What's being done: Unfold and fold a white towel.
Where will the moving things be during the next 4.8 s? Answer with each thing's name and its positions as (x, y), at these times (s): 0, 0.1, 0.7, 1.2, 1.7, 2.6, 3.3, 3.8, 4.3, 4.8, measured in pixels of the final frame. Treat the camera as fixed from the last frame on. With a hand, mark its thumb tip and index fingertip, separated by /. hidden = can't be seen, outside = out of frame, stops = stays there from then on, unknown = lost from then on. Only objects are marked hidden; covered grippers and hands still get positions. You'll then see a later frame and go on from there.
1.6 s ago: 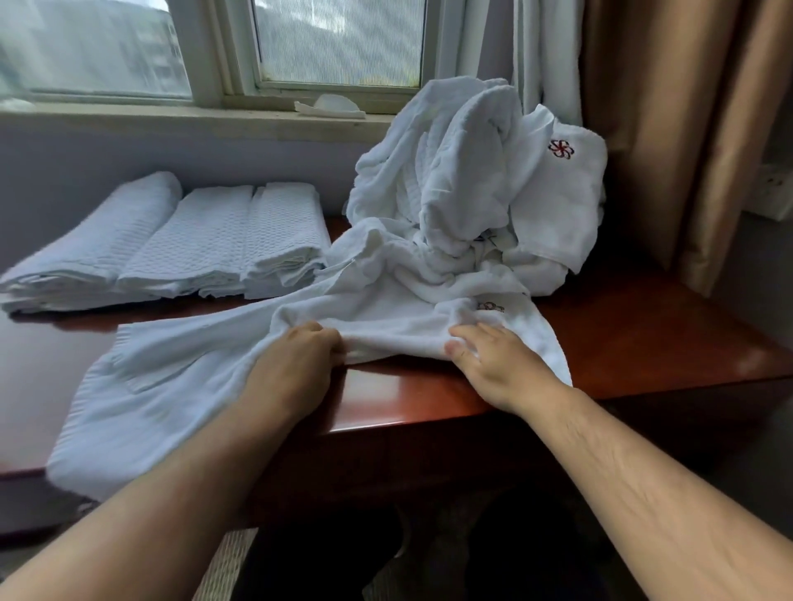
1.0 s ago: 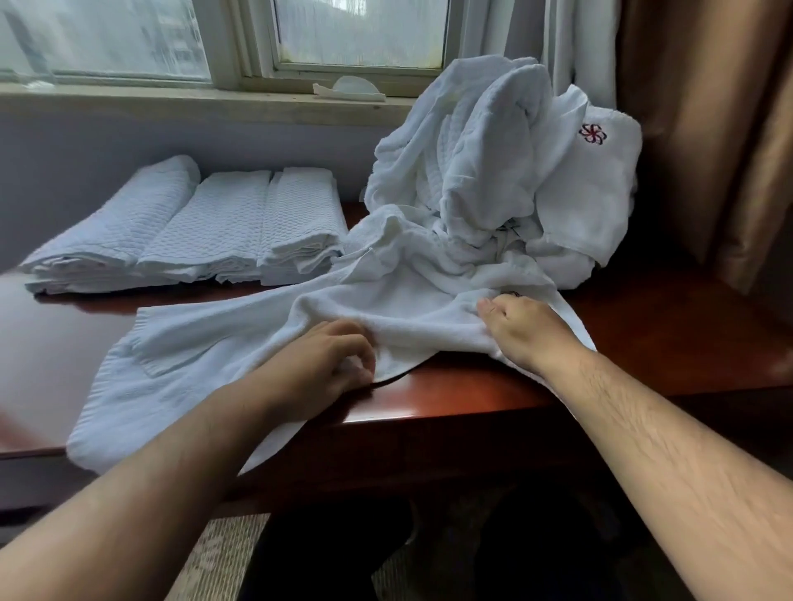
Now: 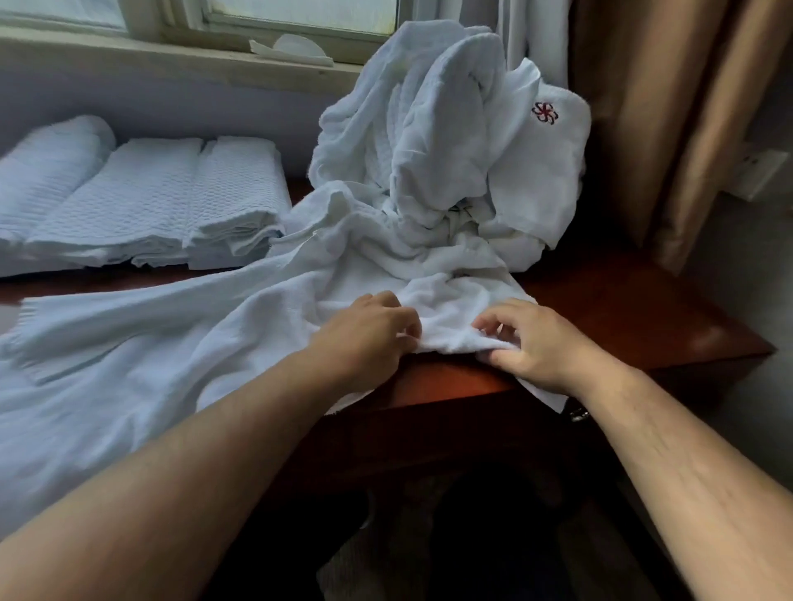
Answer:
white terry towel: (260, 341) (260, 336) (263, 335) (276, 337) (299, 331) (290, 334) stops
left hand: (417, 336)/(421, 333) (408, 319)/(410, 324) (418, 365)/(408, 300) (411, 296)/(417, 286) (403, 286)/(391, 246) (407, 287)/(396, 260) (418, 318)/(411, 296) (416, 327)/(415, 296) (416, 325)/(412, 299) (412, 319)/(415, 299)
right hand: (473, 360)/(474, 338) (476, 333)/(479, 329) (441, 319)/(447, 292) (466, 251)/(485, 289) (518, 256)/(505, 253) (534, 245)/(533, 250) (556, 272)/(557, 264) (587, 268)/(599, 280) (502, 271)/(541, 293) (552, 248)/(549, 260)

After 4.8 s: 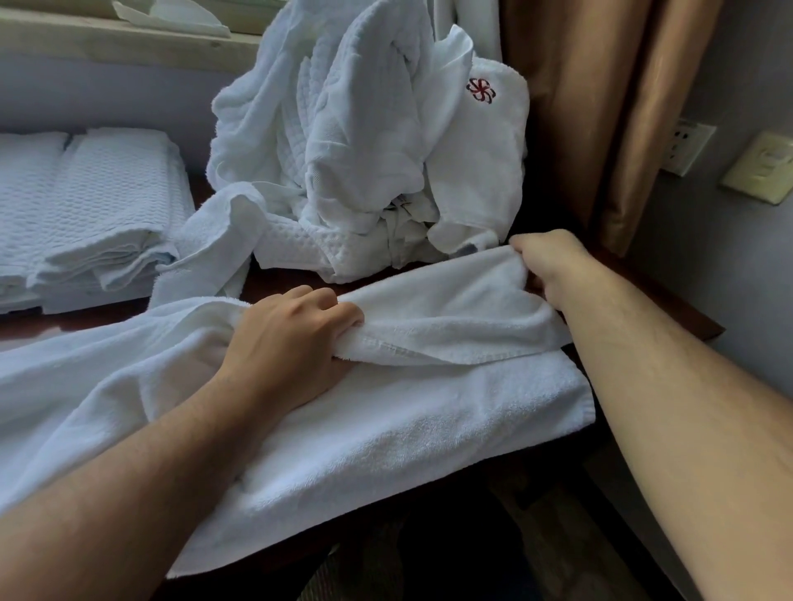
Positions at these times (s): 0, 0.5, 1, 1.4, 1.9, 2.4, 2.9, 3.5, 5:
white terry towel: (198, 384) (202, 383) (193, 379) (183, 385) (184, 380) (184, 418) (220, 407) (232, 393) (215, 407)
left hand: (352, 346)/(352, 322) (340, 346)/(350, 320) (337, 354)/(351, 333) (338, 355)/(341, 339) (300, 338)/(326, 312) (167, 346)/(129, 290) outside outside outside
right hand: (502, 244)/(500, 257) (499, 289)/(510, 306) (503, 271)/(514, 296) (459, 276)/(458, 271) (429, 299)/(439, 274) (291, 330)/(301, 310) (42, 469)/(22, 420) outside/(25, 364) (94, 400)/(78, 400)

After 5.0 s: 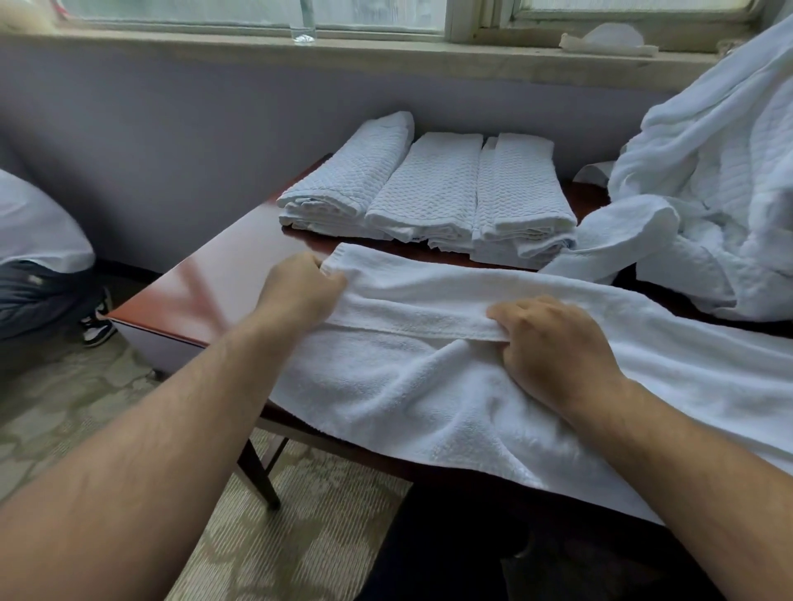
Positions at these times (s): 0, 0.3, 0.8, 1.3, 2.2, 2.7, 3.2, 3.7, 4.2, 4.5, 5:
white terry towel: (595, 378) (596, 376) (580, 386) (572, 388) (564, 384) (582, 383) (593, 387) (578, 390) (551, 387) (541, 379) (549, 370)
left hand: (341, 269)/(329, 284) (354, 279)/(337, 249) (488, 307)/(476, 281) (451, 297)/(430, 282) (533, 311)/(484, 276) (422, 290)/(417, 272) (384, 287)/(362, 271) (551, 330)/(546, 282) (669, 339)/(675, 295) (680, 311)/(665, 307) (684, 295)/(652, 292)
right hand: (516, 332)/(498, 327) (508, 351)/(499, 320) (571, 379)/(579, 320) (639, 348)/(632, 333) (685, 307)/(697, 319) (500, 370)/(501, 355) (487, 399)/(467, 386) (632, 349)/(629, 314) outside outside outside

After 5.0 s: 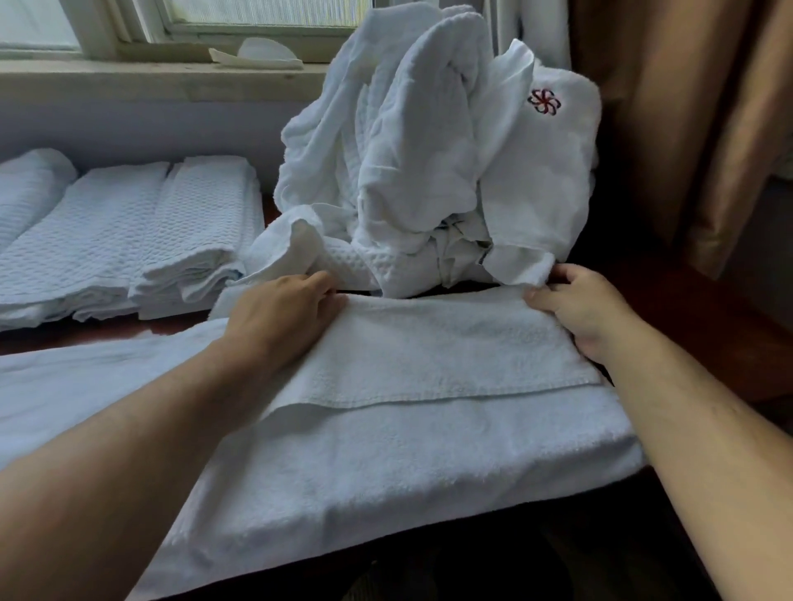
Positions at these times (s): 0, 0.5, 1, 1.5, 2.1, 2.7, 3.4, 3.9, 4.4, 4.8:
white terry towel: (248, 415) (249, 415) (250, 421) (237, 436) (209, 436) (203, 424) (223, 431) (205, 436) (178, 476) (170, 474)
left hand: (345, 294)/(327, 296) (349, 296)/(319, 302) (358, 308)/(311, 322) (297, 316)/(268, 321) (67, 363)/(20, 355) (32, 392)/(18, 350) (140, 365)/(123, 348) (46, 407)/(51, 371) outside outside
right hand: (517, 294)/(525, 275) (532, 253)/(532, 279) (526, 293)/(539, 309) (477, 301)/(485, 306) (102, 399)/(124, 376) (84, 417)/(123, 375) (183, 352)/(193, 352) (124, 392)/(132, 374) outside outside

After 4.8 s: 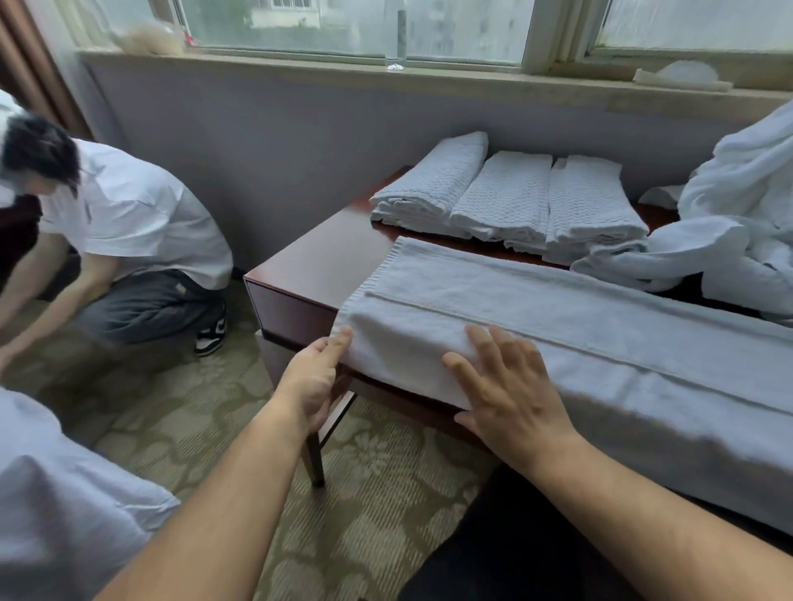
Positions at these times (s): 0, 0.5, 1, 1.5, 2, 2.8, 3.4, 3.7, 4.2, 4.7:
white terry towel: (632, 359) (620, 341) (601, 329) (627, 346) (630, 355) (618, 343) (615, 340) (619, 338) (615, 340) (581, 336)
left hand: (347, 327)/(358, 339) (348, 312)/(385, 277) (414, 241)/(393, 261) (506, 282)/(501, 266) (634, 378)/(620, 360) (624, 301)/(577, 300) (561, 261)/(519, 269) (533, 263)/(485, 268) (591, 280)/(575, 281) outside
right hand: (475, 450)/(465, 376) (491, 338)/(501, 346) (496, 276)/(513, 291) (537, 306)/(559, 306) (663, 412)/(665, 386) (760, 349)/(785, 365) (713, 327)/(759, 337) (708, 321)/(755, 332) (720, 323)/(756, 336) outside

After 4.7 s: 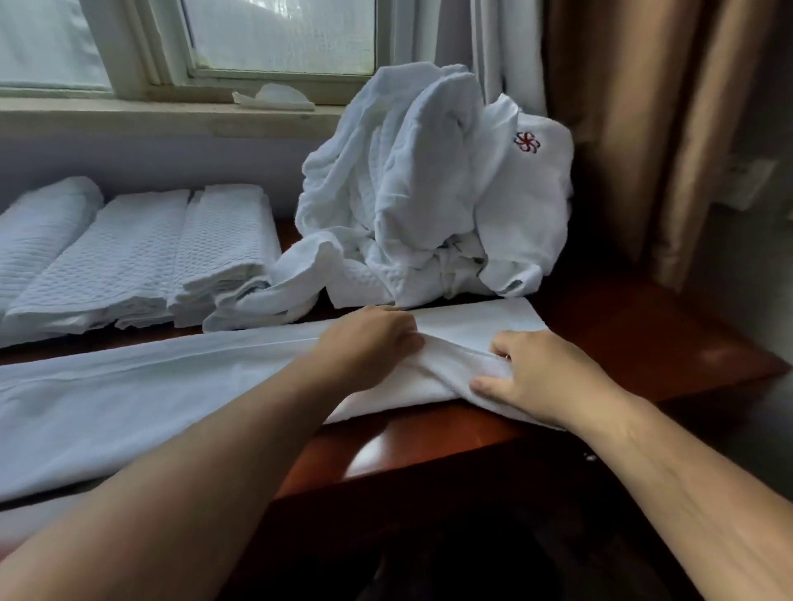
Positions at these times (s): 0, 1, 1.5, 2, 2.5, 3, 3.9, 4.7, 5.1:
white terry towel: (254, 390) (270, 382) (263, 384) (262, 378) (248, 367) (256, 370) (274, 386) (366, 366) (432, 357)
left hand: (421, 334)/(405, 344) (400, 308)/(382, 316) (246, 350)/(214, 355) outside outside outside (94, 293)/(113, 308) (272, 360)/(263, 309) (402, 364)/(396, 315)
right hand: (470, 378)/(506, 369) (506, 305)/(520, 317) (343, 341)/(363, 344) (121, 376)/(152, 361) (113, 339)/(138, 343) (58, 413)/(79, 379) (175, 265)/(93, 343) (339, 329)/(329, 321) (541, 316)/(537, 325)

